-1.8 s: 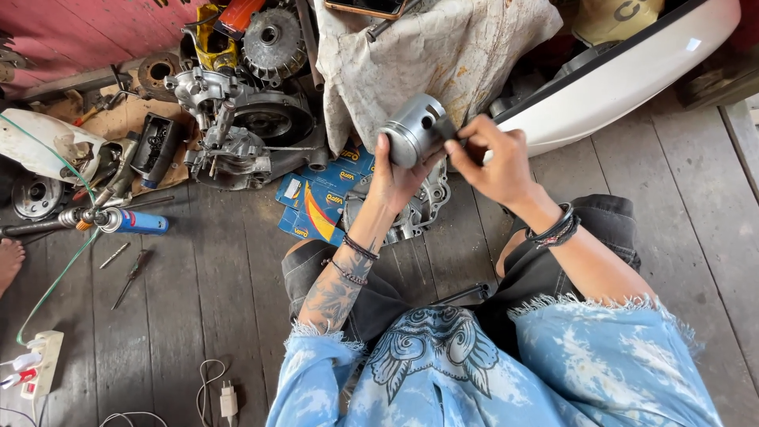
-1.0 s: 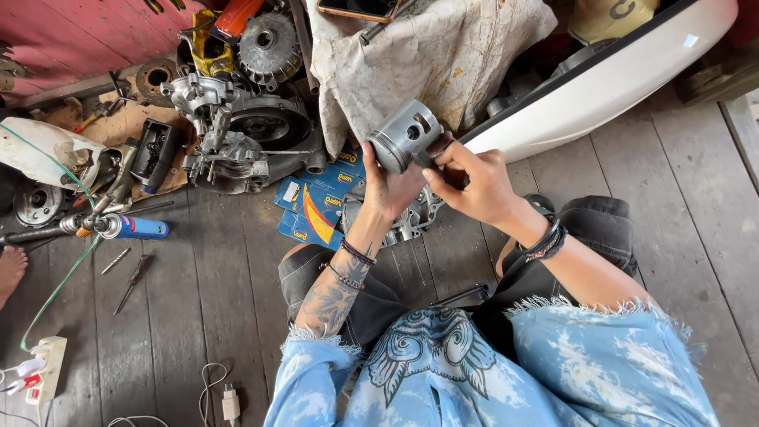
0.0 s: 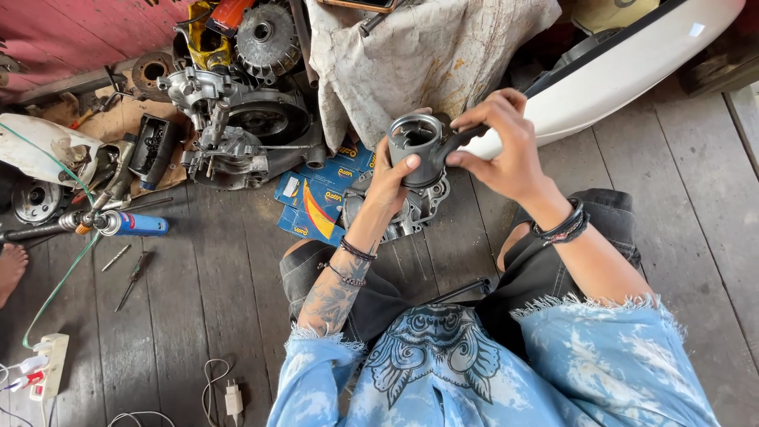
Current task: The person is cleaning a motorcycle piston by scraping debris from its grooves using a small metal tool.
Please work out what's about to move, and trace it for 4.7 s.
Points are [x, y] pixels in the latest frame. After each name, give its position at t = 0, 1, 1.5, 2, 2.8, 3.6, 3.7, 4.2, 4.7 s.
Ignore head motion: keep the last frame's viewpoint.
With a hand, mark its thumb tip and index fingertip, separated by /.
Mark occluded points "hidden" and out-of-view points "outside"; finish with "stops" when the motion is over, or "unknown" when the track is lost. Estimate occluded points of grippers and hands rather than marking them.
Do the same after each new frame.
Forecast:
left hand: [426, 143]/[408, 112] [423, 163]/[421, 115] [432, 161]/[415, 112] [426, 168]/[429, 122] [423, 167]/[427, 119] [425, 156]/[413, 122] [428, 157]/[417, 122] [419, 172]/[434, 139] [424, 172]/[432, 127]
right hand: [441, 159]/[453, 124] [443, 169]/[457, 129] [449, 166]/[467, 125] [455, 162]/[475, 121] [445, 175]/[463, 136] [445, 171]/[462, 135] [454, 163]/[470, 127] [457, 170]/[467, 133] [447, 174]/[461, 140]

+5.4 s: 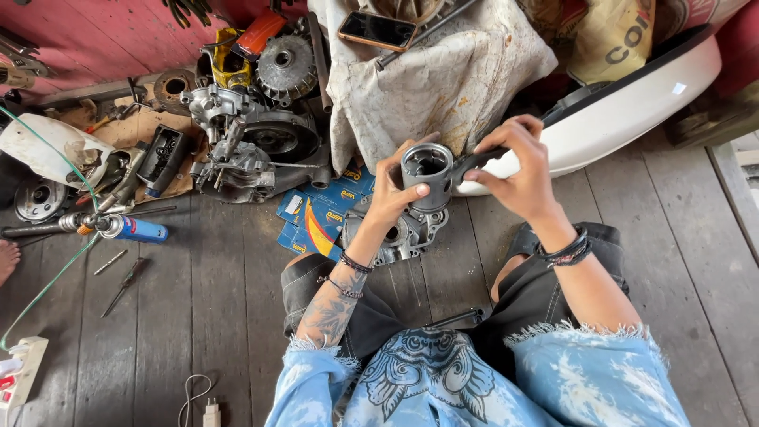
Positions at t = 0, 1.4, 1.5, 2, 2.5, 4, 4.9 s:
silver metal piston: [427, 176] [425, 173] [425, 174] [423, 170] [411, 165] stops
dark slim scraping tool: [484, 157] [477, 162] [468, 174] [480, 163] [466, 175] [458, 189] [455, 195]
left hand: [431, 190]/[437, 151] [431, 191]/[435, 137] [430, 191]/[432, 135] [423, 178]/[432, 138] [412, 158]/[400, 138] [415, 145]/[398, 136] [427, 160]/[423, 140]
right hand: [462, 178]/[480, 150] [457, 184]/[474, 155] [445, 197]/[460, 169] [454, 174]/[465, 155] [434, 187]/[452, 174] [434, 194]/[445, 193] [429, 204]/[439, 196]

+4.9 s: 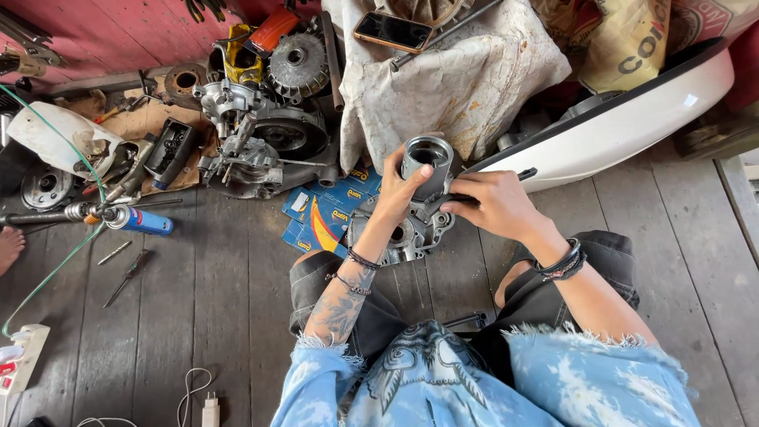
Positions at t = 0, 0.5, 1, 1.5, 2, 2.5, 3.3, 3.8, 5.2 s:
dark slim scraping tool: [468, 197] [483, 177] [471, 198] [483, 181] [475, 187] [473, 195] [480, 189] [488, 176] [484, 181]
left hand: [444, 161]/[440, 141] [449, 153]/[436, 130] [438, 147]/[423, 129] [447, 149]/[435, 131] [454, 150]/[439, 127] [449, 148]/[432, 125] [448, 157]/[439, 133] [433, 164]/[418, 150] [442, 157]/[435, 136]
right hand: [441, 205]/[452, 197] [461, 184]/[477, 182] [443, 202]/[464, 200] [458, 185]/[474, 189] [448, 195]/[458, 190] [444, 200]/[461, 201] [450, 195]/[465, 193] [463, 181]/[475, 185] [457, 189]/[467, 184]

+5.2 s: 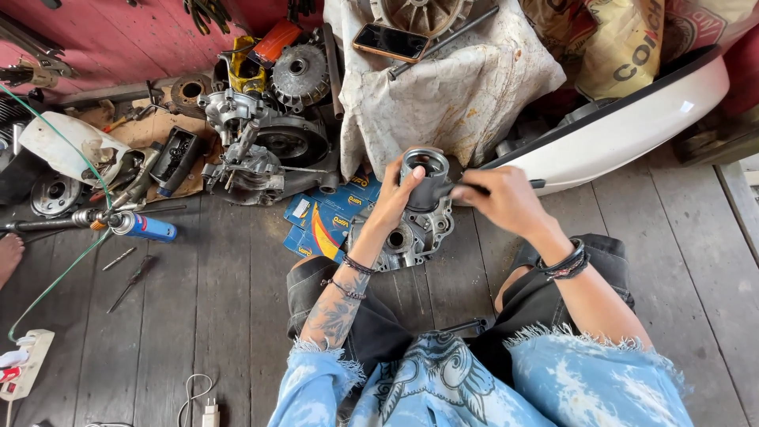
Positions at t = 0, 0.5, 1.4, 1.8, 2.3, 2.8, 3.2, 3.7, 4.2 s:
dark slim scraping tool: [476, 187] [481, 183] [468, 205] [470, 203] [477, 187] [468, 197] [467, 203] [477, 192] [476, 200]
left hand: [434, 164]/[428, 144] [410, 160]/[410, 159] [426, 165]/[431, 157] [434, 177]/[432, 153] [429, 171]/[434, 155] [402, 156]/[422, 140] [409, 158]/[412, 150] [418, 182]/[415, 157] [426, 161]/[428, 135]
right hand: [450, 195]/[460, 191] [454, 185]/[471, 193] [438, 212]/[455, 206] [441, 210]/[458, 207] [454, 190]/[472, 195] [440, 201]/[459, 202] [441, 209]/[455, 208] [452, 198]/[464, 191] [446, 207]/[458, 205]

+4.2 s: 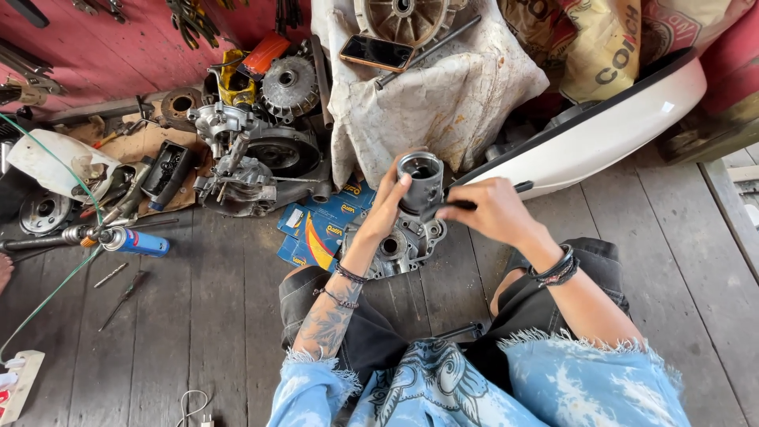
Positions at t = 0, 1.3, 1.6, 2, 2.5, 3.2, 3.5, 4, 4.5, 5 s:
dark slim scraping tool: [466, 204] [475, 196] [476, 188] [475, 180] [471, 181] [481, 173] [483, 173] [477, 181] [477, 175] [480, 173]
left hand: [416, 168]/[416, 141] [413, 177]/[420, 145] [411, 177]/[420, 143] [413, 187]/[410, 166] [419, 181]/[414, 159] [427, 180]/[427, 152] [427, 184]/[421, 152] [420, 187]/[430, 154] [421, 186]/[429, 154] [414, 186]/[430, 152]
right hand: [436, 213]/[449, 210] [448, 201]/[466, 203] [452, 190]/[468, 193] [455, 192]/[470, 181] [452, 198]/[470, 182] [457, 187]/[477, 176] [457, 186]/[476, 176] [450, 195]/[469, 182] [456, 194]/[476, 178] [458, 188]/[479, 174]

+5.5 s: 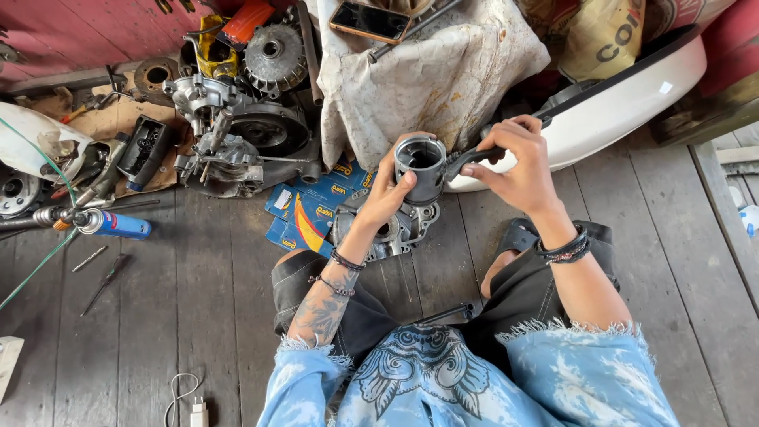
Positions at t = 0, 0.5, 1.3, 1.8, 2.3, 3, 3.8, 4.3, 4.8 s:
dark slim scraping tool: [484, 154] [477, 159] [473, 167] [471, 169] [470, 167] [475, 165] [473, 163] [479, 157] [470, 168]
right hand: [460, 168]/[480, 156] [459, 176]/[481, 159] [451, 186]/[473, 167] [447, 186]/[469, 171] [447, 187]/[471, 169] [451, 182]/[472, 166] [452, 179]/[473, 163] [457, 172]/[477, 158] [447, 188]/[468, 168]

